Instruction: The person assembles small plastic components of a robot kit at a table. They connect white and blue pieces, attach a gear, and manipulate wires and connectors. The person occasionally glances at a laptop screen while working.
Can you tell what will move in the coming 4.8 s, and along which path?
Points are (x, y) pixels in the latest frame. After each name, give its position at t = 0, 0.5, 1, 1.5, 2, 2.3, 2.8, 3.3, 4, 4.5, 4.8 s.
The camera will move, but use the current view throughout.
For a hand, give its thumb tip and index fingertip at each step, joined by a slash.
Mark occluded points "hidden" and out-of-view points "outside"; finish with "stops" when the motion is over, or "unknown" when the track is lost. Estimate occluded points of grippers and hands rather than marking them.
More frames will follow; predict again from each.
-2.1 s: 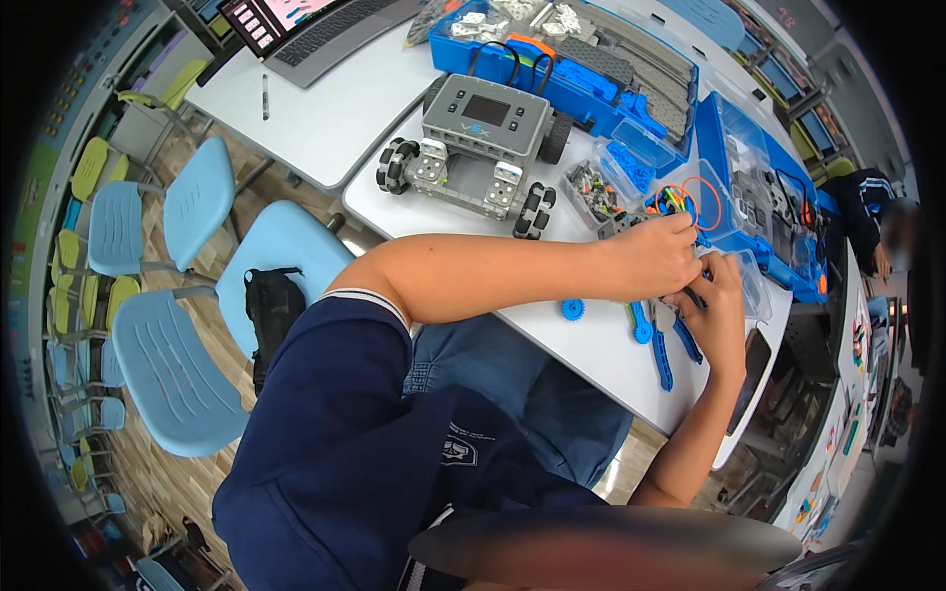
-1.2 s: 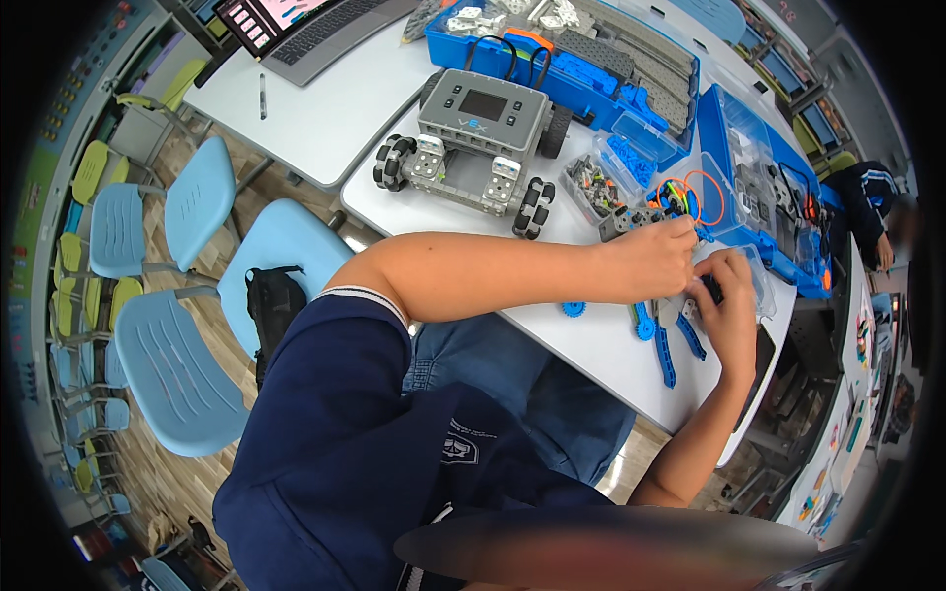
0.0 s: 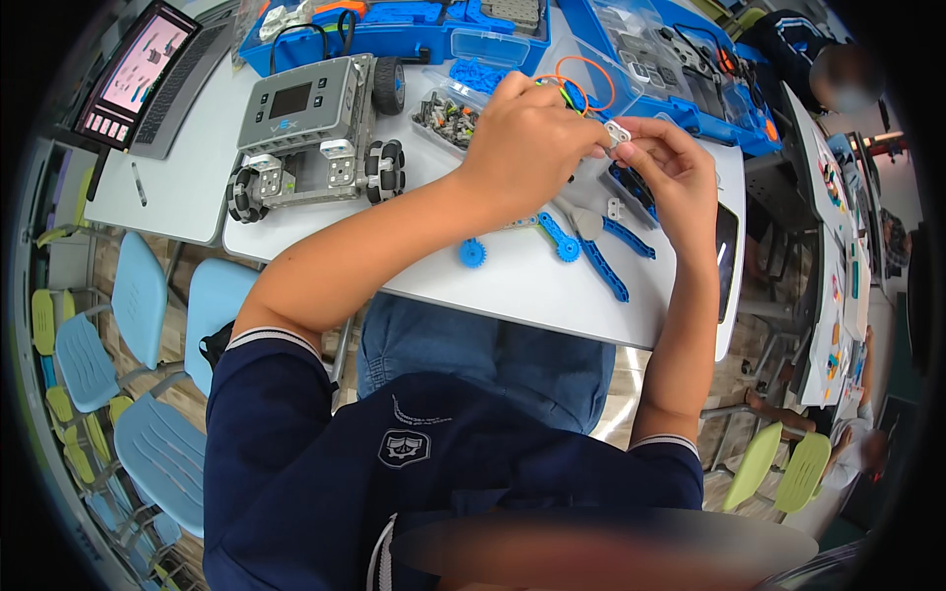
small white plastic connector: (616, 134) (616, 136) (628, 118) hidden hidden hidden hidden hidden hidden hidden hidden
left hand: (593, 151)/(597, 148) (605, 147)/(602, 144) (599, 130)/(600, 122) (610, 145)/(613, 139) (625, 165)/(627, 157) (631, 183)/(629, 171) (629, 186)/(629, 173) (625, 181)/(631, 169) (184, 27)/(197, 27) (205, 77)/(199, 70) (209, 75)/(207, 71)
right hand: (619, 143)/(617, 122) (623, 144)/(615, 126) (634, 135)/(638, 112) (617, 147)/(631, 134) (598, 178)/(595, 144) (604, 170)/(604, 143) (604, 163)/(599, 132) (609, 166)/(606, 140) (608, 148)/(605, 137) stops

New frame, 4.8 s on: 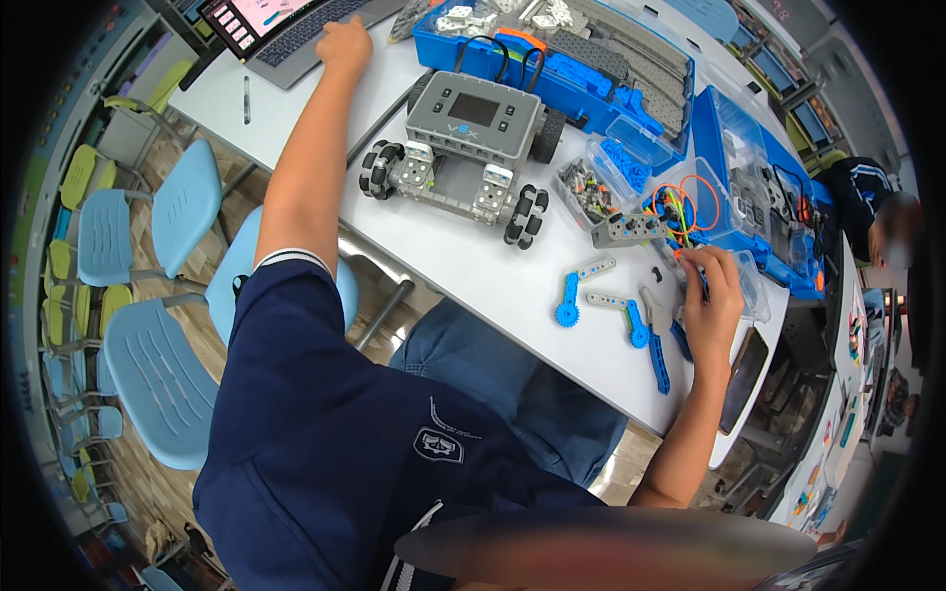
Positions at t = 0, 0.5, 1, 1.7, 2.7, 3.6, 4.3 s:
small white plastic connector: hidden hidden (700, 258) (723, 252) (721, 249) (712, 252) (710, 253)
small dark gray pin connector: hidden hidden hidden hidden (696, 279) (705, 257) (708, 260)
left hand: (354, 31)/(351, 26) (354, 31)/(355, 24) outside (677, 287)/(715, 295) (693, 277)/(700, 262) (686, 255)/(702, 216) (693, 258)/(706, 224)
right hand: (690, 263)/(692, 255) (687, 266)/(688, 257) (702, 261)/(702, 248) (721, 255)/(726, 243) (728, 255)/(719, 226) (709, 265)/(709, 242) (710, 266)/(713, 254)

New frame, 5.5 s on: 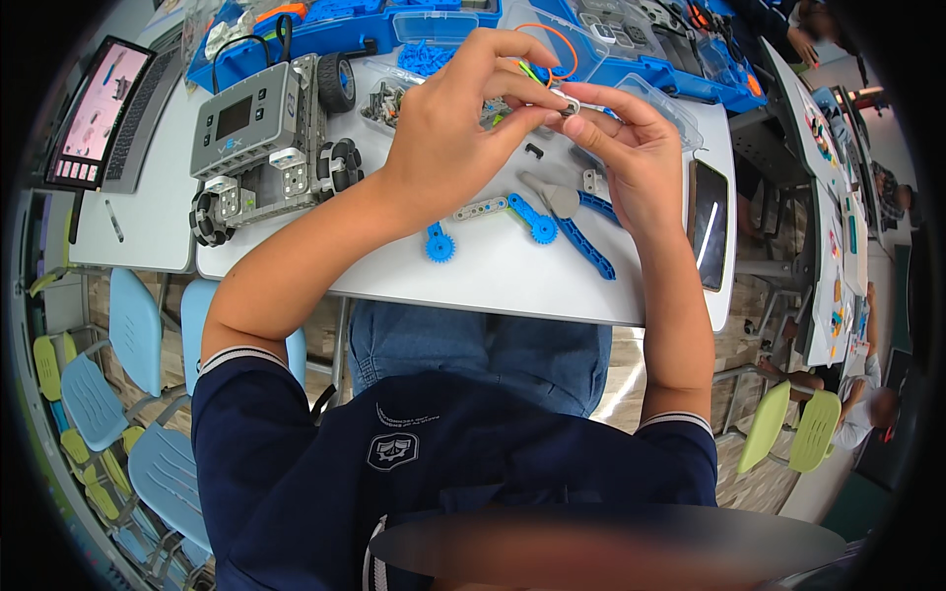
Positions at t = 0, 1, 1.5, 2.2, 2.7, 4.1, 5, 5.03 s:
left hand: (547, 113)/(543, 64) (542, 109)/(533, 47) (550, 113)/(532, 45) (552, 114)/(538, 49) (545, 117)/(526, 56) (559, 124)/(561, 85) (552, 127)/(541, 107) (552, 124)/(541, 104)
right hand: (567, 122)/(564, 88) (575, 115)/(575, 90) (579, 115)/(584, 93) (585, 117)/(595, 114) (584, 121)/(589, 120) (589, 105)/(593, 91) (576, 125)/(579, 112) (575, 124)/(579, 110)

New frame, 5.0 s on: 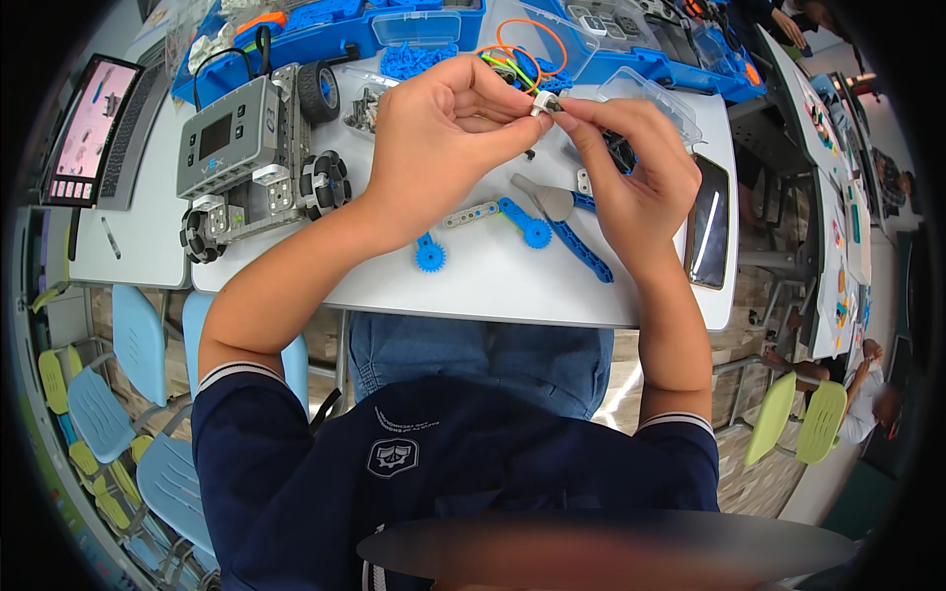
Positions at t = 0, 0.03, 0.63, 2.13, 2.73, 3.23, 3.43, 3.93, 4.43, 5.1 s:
small white plastic connector: (542, 102) (543, 102) (540, 99) (558, 107) (560, 109) (558, 118) (553, 125) (551, 104) stops
small dark gray pin connector: (554, 105) (554, 105) (551, 99) (557, 121) (557, 123) (555, 130) (553, 135) (558, 104) (572, 94) (568, 94)
left hand: (542, 121)/(530, 100) (541, 118)/(529, 97) (534, 119)/(540, 88) (538, 113)/(529, 105) (539, 118)/(532, 110) (531, 118)/(528, 116) (535, 124)/(532, 120) (549, 118)/(551, 90) (554, 112)/(563, 78) (553, 111)/(555, 75)
right hand: (567, 117)/(569, 103) (566, 116)/(569, 101) (565, 110)/(564, 96) (564, 155)/(564, 114) (574, 158)/(571, 120) (570, 151)/(571, 126) (567, 152)/(577, 129) (576, 116)/(575, 97) (575, 108)/(581, 86) (573, 112)/(576, 89)

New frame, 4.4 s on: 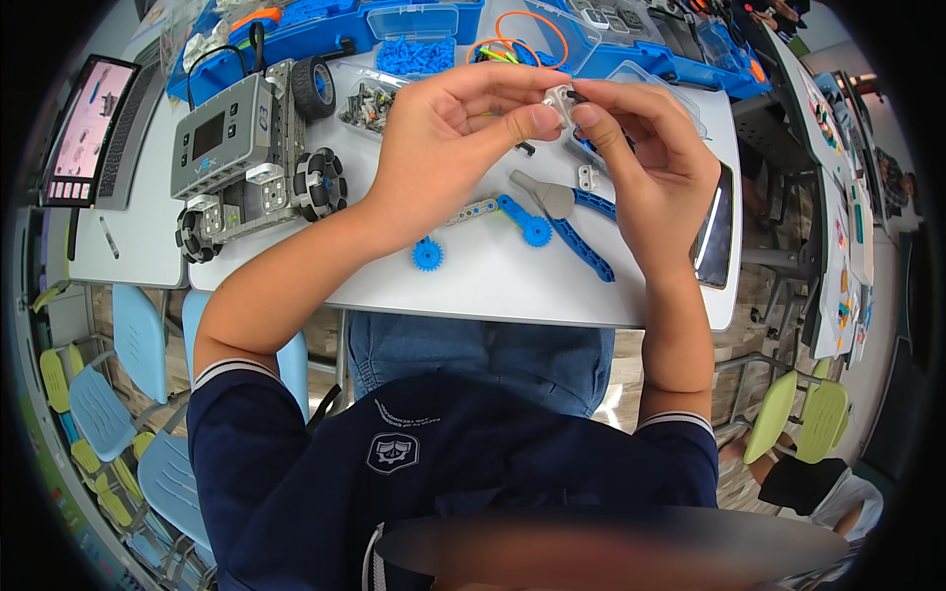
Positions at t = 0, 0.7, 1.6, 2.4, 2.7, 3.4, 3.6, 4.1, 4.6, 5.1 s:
small white plastic connector: (557, 102) (551, 100) (553, 129) (545, 140) (543, 143) (541, 141) (540, 141) (544, 137) (539, 101) (544, 96)
small dark gray pin connector: (572, 96) (568, 96) (569, 133) (559, 141) (557, 144) (553, 143) (552, 144) (551, 125) (550, 103) (552, 98)
left hand: (553, 116)/(563, 79) (552, 115)/(554, 76) (547, 137)/(552, 106) (541, 147)/(547, 121) (539, 146)/(544, 124) (532, 145)/(541, 128) (531, 146)/(540, 128) (540, 145)/(547, 121) (539, 113)/(543, 79) (540, 92)/(561, 62)
right hand: (575, 110)/(581, 88) (573, 115)/(577, 91) (574, 133)/(576, 125) (561, 141)/(572, 139) (559, 144)/(567, 141) (552, 141)/(568, 143) (551, 142)/(567, 145) (548, 139)/(563, 140) (608, 116)/(585, 100) (618, 95)/(559, 91)

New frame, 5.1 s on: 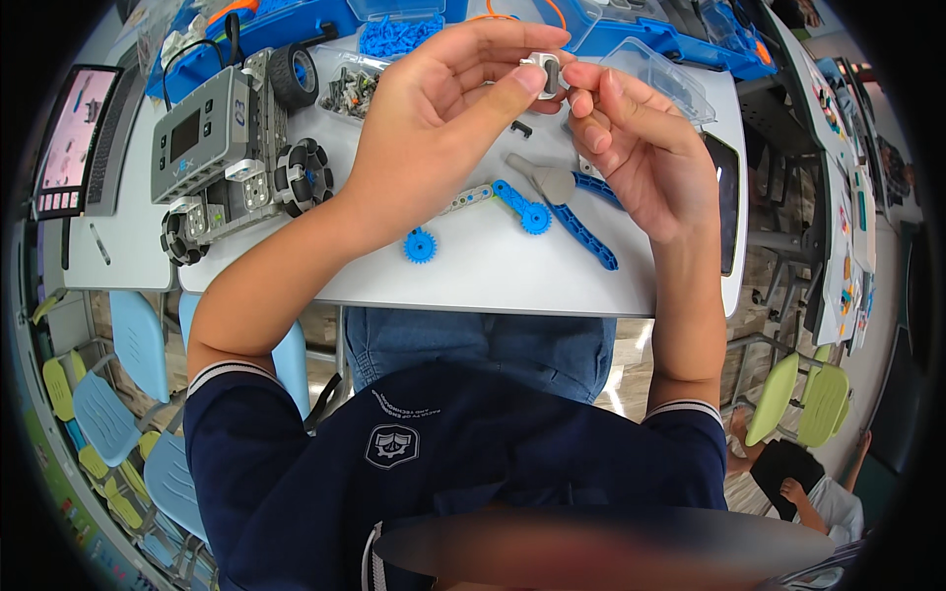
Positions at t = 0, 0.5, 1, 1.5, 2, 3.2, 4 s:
small white plastic connector: (542, 74) (524, 86) (519, 86) hidden hidden (500, 142) hidden
small dark gray pin connector: (551, 75) (530, 78) (506, 81) hidden hidden hidden hidden
small white plastic connector: (587, 163) (587, 163) (587, 163) (587, 163) (593, 160) (560, 93) (561, 98)
small dark gray pin connector: (520, 129) (520, 129) (520, 129) hidden hidden (607, 87) (568, 111)
left hand: (538, 69)/(560, 37) (542, 91)/(556, 78) (526, 101)/(521, 38) (509, 145)/(546, 143) (494, 144)/(522, 133) (549, 103)/(557, 76) (539, 115)/(551, 93)
right hand: (623, 73)/(558, 68) (650, 48)/(602, 47) (552, 115)/(554, 104) (604, 78)/(607, 46) (609, 158)/(594, 138) (608, 99)/(618, 75) (598, 105)/(580, 101)

